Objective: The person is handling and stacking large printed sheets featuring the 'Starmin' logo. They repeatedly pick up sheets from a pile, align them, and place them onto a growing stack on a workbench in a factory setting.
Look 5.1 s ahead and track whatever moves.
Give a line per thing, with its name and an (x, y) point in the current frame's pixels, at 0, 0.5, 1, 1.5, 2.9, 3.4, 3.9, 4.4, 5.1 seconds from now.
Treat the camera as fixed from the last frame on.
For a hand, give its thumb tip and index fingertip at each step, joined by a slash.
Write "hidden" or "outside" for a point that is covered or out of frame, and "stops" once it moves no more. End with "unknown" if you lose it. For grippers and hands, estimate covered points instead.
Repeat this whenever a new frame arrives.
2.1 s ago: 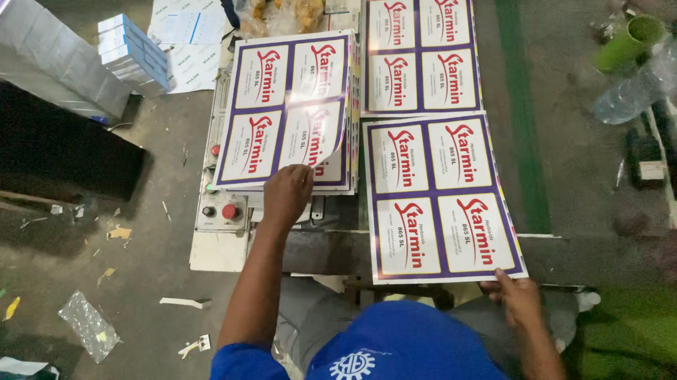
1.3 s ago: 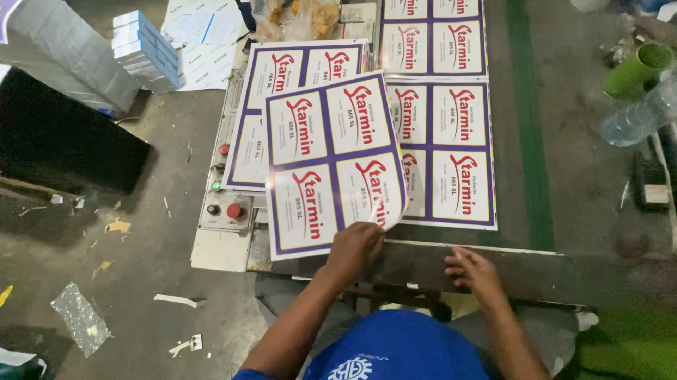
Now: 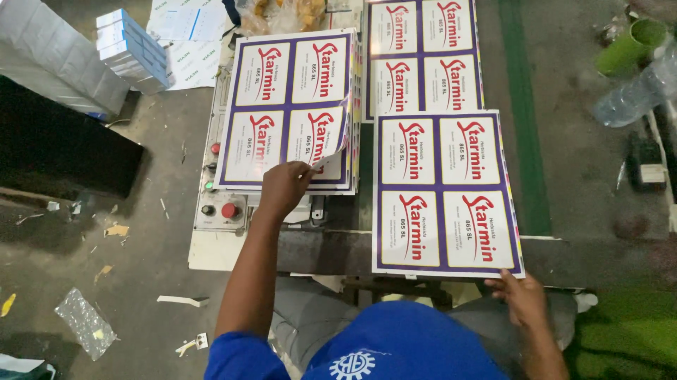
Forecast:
Starmin printed sheet: (442, 190) (424, 173) (412, 1) (412, 1) (412, 1) (412, 1) (412, 1) hidden hidden
Starmin printed sheet: (289, 110) (285, 114) (257, 149) (340, 198) (421, 151) (410, 104) stops
Starmin printed sheet: hidden hidden (245, 59) (245, 59) (293, 125) (329, 159) (391, 178) (441, 196) (413, 8)
Starmin printed sheet: hidden hidden hidden hidden (265, 65) (265, 65) (265, 65) (284, 110) (285, 134)
left hand: (313, 175)/(311, 173) (296, 165)/(293, 162) (357, 217)/(356, 210) (369, 225)/(369, 218) (314, 187)/(310, 188) (384, 231)/(383, 224) (343, 198)/(341, 189) (318, 184)/(316, 181) (337, 201)/(333, 200)
right hand: (504, 272)/(499, 265) (481, 245)/(478, 243) (447, 240)/(442, 233) (443, 239)/(439, 236) (472, 217)/(470, 215) (421, 239)/(415, 230) (457, 245)/(453, 241) (500, 271)/(498, 266) (475, 232)/(468, 231)

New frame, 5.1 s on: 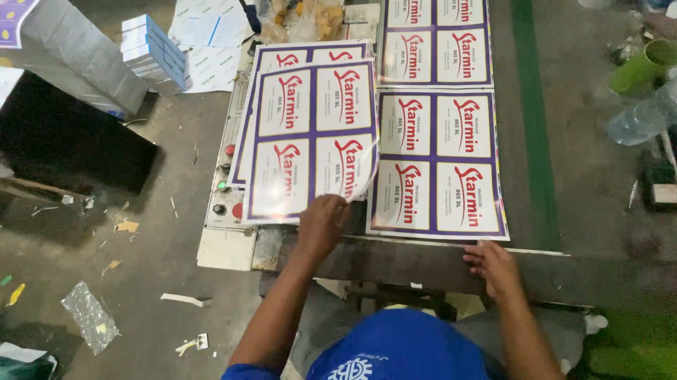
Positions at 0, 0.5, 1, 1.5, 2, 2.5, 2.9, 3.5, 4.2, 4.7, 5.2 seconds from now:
Starmin printed sheet: (313, 137) (361, 178) (429, 191) (447, 202) (434, 169) (433, 122) stops
Starmin printed sheet: (296, 58) (296, 58) (300, 113) (301, 113) (308, 127) (351, 171) (384, 187) (453, 205) (434, 168) (421, 117) (421, 117)
Starmin printed sheet: hidden hidden hidden hidden (298, 104) (298, 104) (298, 104) (303, 110) (305, 119) (311, 113) (356, 166)
left hand: (346, 206)/(342, 205) (419, 263)/(418, 253) (335, 199)/(326, 176) (318, 176)/(315, 176) (331, 189)/(326, 189) (412, 251)/(405, 246) (383, 225)/(377, 218) (330, 185)/(327, 178) (327, 174)/(312, 179) (278, 166)/(278, 164) (413, 254)/(413, 240)
right hand: (483, 243)/(476, 241) (430, 252)/(423, 248) (493, 270)/(489, 265) (504, 285)/(500, 279) (480, 246)/(477, 244) (429, 256)/(421, 245) (457, 254)/(454, 248) (511, 282)/(509, 277) (477, 239)/(476, 236) (464, 254)/(460, 245) (423, 241)/(415, 237)

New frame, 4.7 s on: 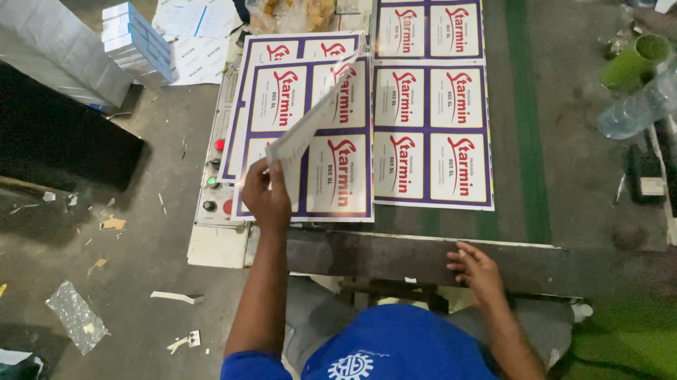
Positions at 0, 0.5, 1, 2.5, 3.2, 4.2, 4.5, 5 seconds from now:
Starmin printed sheet: (312, 111) (355, 168) (442, 191) outside stops
Starmin printed sheet: (315, 142) (315, 142) (319, 143) (358, 177) (446, 202) outside stops
Starmin printed sheet: (288, 52) (288, 52) (288, 52) (288, 52) (297, 109) (306, 150) (335, 191) (379, 200)
left hand: (276, 164)/(277, 162) (413, 254)/(412, 240) (340, 199)/(322, 181) (408, 257)/(406, 242) (330, 196)/(327, 180) (354, 217)/(350, 212) (402, 261)/(403, 252) (347, 191)/(349, 180)
right hand: (462, 252)/(458, 244) (422, 240)/(413, 235) (508, 264)/(503, 260) (433, 245)/(427, 242) (516, 279)/(510, 274) (473, 229)/(469, 222) (424, 253)/(416, 245) (473, 248)/(468, 245)

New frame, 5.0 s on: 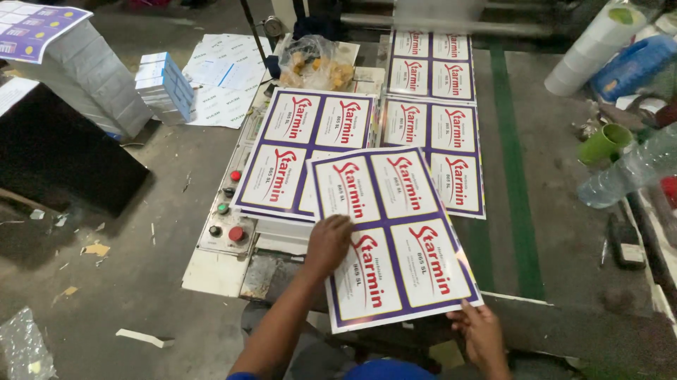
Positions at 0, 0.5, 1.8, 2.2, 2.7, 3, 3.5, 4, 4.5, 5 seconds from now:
Starmin printed sheet: (389, 227) (435, 245) (478, 119) stops
Starmin printed sheet: (309, 148) (309, 155) (374, 222) (415, 236) (464, 246) (450, 239) (448, 201) (476, 108) stops
Starmin printed sheet: hidden hidden (317, 149) (317, 149) (320, 155) (320, 154) (323, 168) (341, 155) (383, 213) (443, 240)
left hand: (350, 234)/(352, 225) (331, 226)/(330, 215) (403, 304)/(404, 293) (349, 242)/(350, 233) (334, 232)/(329, 220) (327, 216)/(325, 216) (328, 228)/(321, 230) (304, 201)/(303, 198) (396, 287)/(395, 272) (320, 225)/(306, 206)
right hand: (464, 302)/(460, 300) (504, 329)/(500, 323) (409, 298)/(400, 299) (455, 313)/(448, 308) (498, 338)/(492, 333) (484, 331)/(477, 327) (474, 280)/(467, 278) (435, 293)/(429, 283) (431, 290)/(426, 281) (504, 322)/(500, 314)

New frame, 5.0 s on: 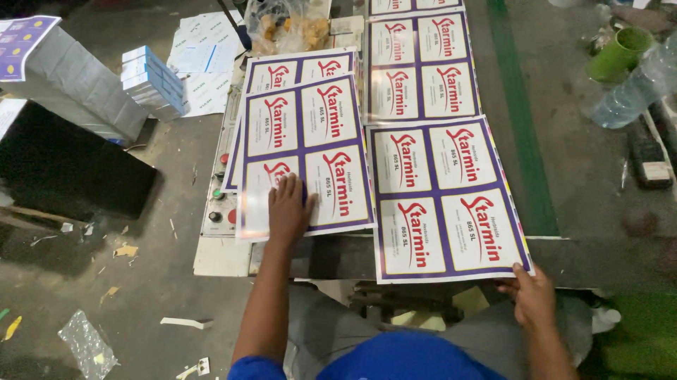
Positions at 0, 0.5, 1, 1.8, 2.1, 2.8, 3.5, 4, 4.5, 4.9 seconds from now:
Starmin printed sheet: (439, 195) (428, 165) (374, 42) (374, 42) (374, 42) (374, 42) (374, 42) (374, 42) hidden hidden
Starmin printed sheet: (305, 153) (302, 159) (325, 184) (438, 210) (437, 206) outside stops
Starmin printed sheet: (291, 74) (291, 74) (291, 74) (282, 129) (285, 128) (284, 125) (306, 129) (337, 218) (444, 193) (437, 180)
Starmin printed sheet: hidden hidden hidden hidden hidden (262, 181) (262, 181) (262, 181) (262, 181) (300, 141)
left hand: (314, 197)/(297, 179) (319, 235)/(324, 210) (364, 247)/(365, 224) (339, 207)/(316, 179) (322, 190)/(321, 186) (289, 164)/(281, 168) (326, 185)/(331, 183) (414, 289)/(425, 263) outside/(623, 354) (347, 231)/(331, 197)
right hand: (517, 265)/(513, 257) (490, 225)/(487, 219) (434, 256)/(431, 244) (511, 275)/(507, 274) (506, 274)/(504, 267) (490, 250)/(488, 244) (437, 245)/(432, 235) (446, 265)/(439, 260) (512, 271)/(517, 256) (509, 247)/(505, 236)

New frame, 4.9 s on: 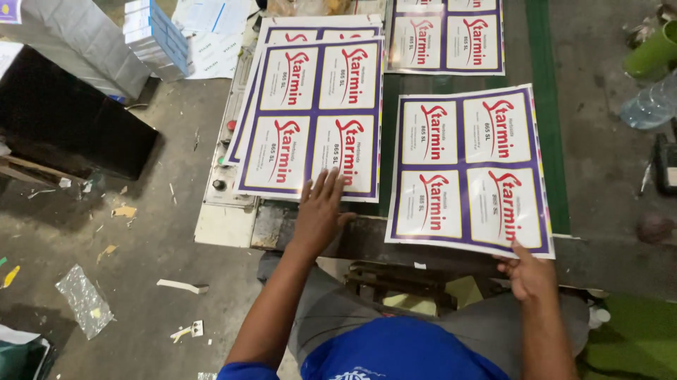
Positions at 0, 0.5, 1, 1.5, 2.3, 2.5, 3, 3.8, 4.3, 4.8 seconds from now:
Starmin printed sheet: (465, 169) (465, 127) (458, 116) (448, 131) (442, 56) (391, 98) (391, 169) (371, 121) (303, 136) (297, 108)
Starmin printed sheet: (315, 114) (311, 113) (306, 118) (303, 123) (303, 123) (303, 123) (303, 123) (303, 123) hidden hidden
left hand: (356, 213)/(342, 176) (329, 194)/(329, 189) (308, 194)/(292, 171) (216, 191)/(207, 189) (223, 218)/(216, 213) (292, 225)/(298, 223) (308, 221)/(323, 216) (290, 188)/(289, 174) (244, 168)/(237, 161) (242, 145)/(234, 149)
right hand: (517, 242)/(513, 231) (485, 195)/(483, 189) (505, 177)/(504, 171) (494, 198)/(492, 190) (459, 105)/(452, 80) (429, 147)/(422, 140) (417, 236)/(408, 223) (455, 232)/(445, 220) (375, 193)/(379, 184) (354, 172)/(375, 153)

